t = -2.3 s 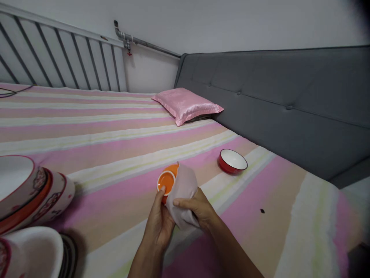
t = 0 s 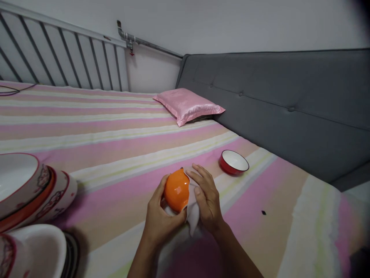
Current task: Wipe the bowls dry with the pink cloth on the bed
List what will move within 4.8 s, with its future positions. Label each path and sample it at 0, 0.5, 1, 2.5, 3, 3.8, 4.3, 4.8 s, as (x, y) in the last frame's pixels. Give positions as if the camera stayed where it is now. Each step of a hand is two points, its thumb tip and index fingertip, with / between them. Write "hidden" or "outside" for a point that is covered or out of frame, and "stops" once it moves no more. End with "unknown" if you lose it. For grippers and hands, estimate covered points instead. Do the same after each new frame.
orange bowl with white interior: (177, 191) (174, 198) (184, 188) (186, 188) (183, 193) (185, 189) (184, 189) (180, 199)
pale pink cloth: (193, 205) (180, 196) (199, 202) (200, 199) (195, 199) (200, 198) (199, 199) (184, 197)
left hand: (187, 210)/(170, 176) (184, 207)/(168, 175) (195, 207)/(175, 184) (190, 203)/(174, 184) (186, 203)/(175, 176) (190, 203)/(171, 181) (188, 202)/(169, 177) (188, 204)/(177, 174)
right hand: (198, 188)/(188, 172) (185, 196)/(174, 180) (203, 178)/(194, 167) (206, 176)/(199, 165) (199, 182)/(192, 168) (205, 175)/(206, 159) (204, 175)/(198, 166) (188, 189)/(179, 174)

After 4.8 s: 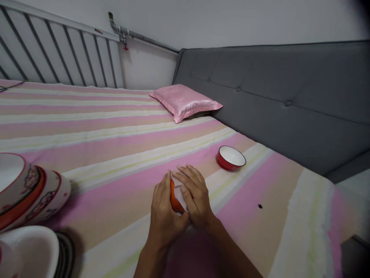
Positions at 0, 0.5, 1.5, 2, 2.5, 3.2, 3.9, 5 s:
orange bowl with white interior: (175, 196) (183, 185) (179, 189) (180, 185) (175, 195) (179, 184) (178, 191) (180, 194)
pale pink cloth: (180, 195) (197, 195) (189, 196) (196, 199) (181, 193) (196, 197) (185, 193) (185, 198)
left hand: (184, 201)/(172, 171) (189, 199)/(166, 179) (186, 199)/(165, 173) (182, 199)/(158, 173) (184, 201)/(167, 171) (185, 196)/(159, 178) (186, 198)/(167, 173) (188, 201)/(177, 173)
right hand: (184, 186)/(174, 172) (202, 170)/(195, 162) (190, 180)/(181, 168) (201, 172)/(193, 163) (183, 187)/(174, 170) (201, 172)/(192, 163) (185, 184)/(175, 169) (186, 184)/(177, 170)

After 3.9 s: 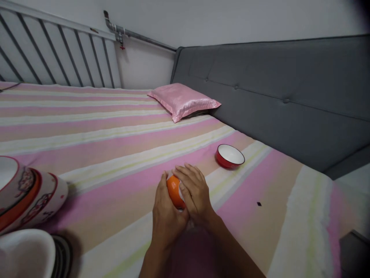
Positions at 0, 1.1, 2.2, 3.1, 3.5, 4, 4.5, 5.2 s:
orange bowl with white interior: (175, 191) (177, 194) (177, 197) (185, 191) (182, 197) (183, 192) (183, 193) (153, 191)
pale pink cloth: (182, 193) (182, 198) (184, 209) (198, 201) (186, 207) (197, 200) (173, 182) (184, 186)
left hand: (184, 198)/(164, 173) (186, 201)/(174, 173) (179, 205)/(173, 175) (186, 202)/(171, 179) (184, 203)/(184, 179) (190, 203)/(179, 185) (191, 199)/(179, 216) (148, 191)/(156, 184)
right hand: (182, 184)/(172, 169) (183, 184)/(174, 170) (183, 185)/(173, 171) (204, 169)/(192, 163) (187, 181)/(176, 168) (203, 168)/(188, 167) (196, 172)/(187, 163) (153, 211)/(148, 192)

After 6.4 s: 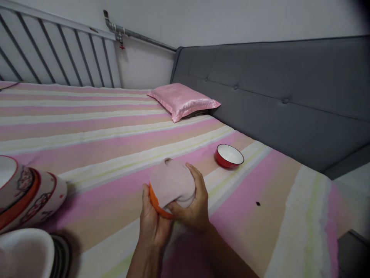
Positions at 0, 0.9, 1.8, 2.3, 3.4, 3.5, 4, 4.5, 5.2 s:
orange bowl with white interior: (162, 199) (182, 203) (156, 190) (162, 193) (167, 195) (167, 195) (166, 195) stops
pale pink cloth: (172, 184) (183, 175) (181, 182) (179, 186) (182, 199) (180, 198) (181, 194) (179, 196) (178, 192)
left hand: (150, 185)/(158, 173) (168, 185)/(177, 185) (134, 186)/(143, 172) (143, 185)/(153, 174) (156, 186)/(165, 178) (155, 186)/(164, 176) (151, 185)/(161, 177) (156, 185)/(162, 175) (149, 187)/(158, 176)
right hand: (167, 200)/(189, 165) (192, 172)/(186, 171) unknown

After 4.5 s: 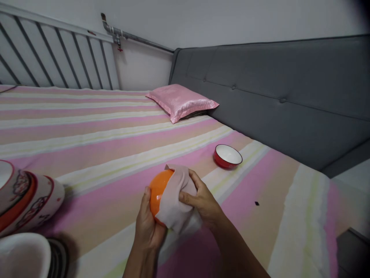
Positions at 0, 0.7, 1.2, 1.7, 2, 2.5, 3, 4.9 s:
orange bowl with white interior: (164, 196) (161, 197) (155, 194) (153, 193) (165, 202) (171, 220) (167, 235) (157, 180)
pale pink cloth: (176, 198) (175, 194) (172, 196) (172, 195) (184, 198) (184, 206) (181, 219) (171, 193)
left hand: (154, 187)/(160, 177) (148, 189)/(156, 177) (141, 189)/(150, 177) (137, 189)/(145, 175) (150, 190)/(155, 187) (162, 195)/(170, 197) (174, 203)/(182, 217) (143, 189)/(154, 175)
right hand: (178, 195)/(179, 170) (182, 179)/(177, 168) (179, 190)/(174, 168) (182, 181)/(176, 168) (187, 176)/(179, 172) (185, 187)/(176, 178) (174, 205)/(168, 197) (167, 198)/(187, 166)

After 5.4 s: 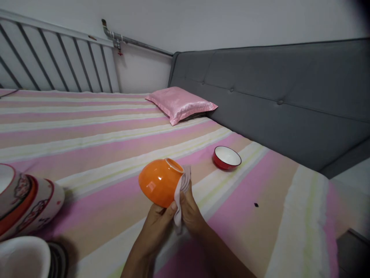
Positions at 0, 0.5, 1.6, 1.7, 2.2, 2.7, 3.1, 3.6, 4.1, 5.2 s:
orange bowl with white interior: (161, 182) (152, 180) (184, 178) (187, 175) (235, 148) (240, 148) (233, 149) (230, 152) stops
pale pink cloth: (182, 195) (179, 197) (177, 187) stops
left hand: (178, 201)/(182, 193) (176, 196)/(177, 193) (187, 200)/(186, 188) (184, 196)/(181, 186) (177, 192)/(176, 189) (178, 192)/(176, 191) (181, 193)/(179, 193) stops
right hand: (179, 189)/(184, 168) (179, 185)/(176, 180) (196, 185)/(197, 193) (199, 183)/(200, 190) (231, 162)/(227, 166) (240, 161)/(235, 162) (239, 159)/(233, 163) (236, 161)/(232, 165) (227, 157)/(227, 155) (226, 157)/(222, 160)

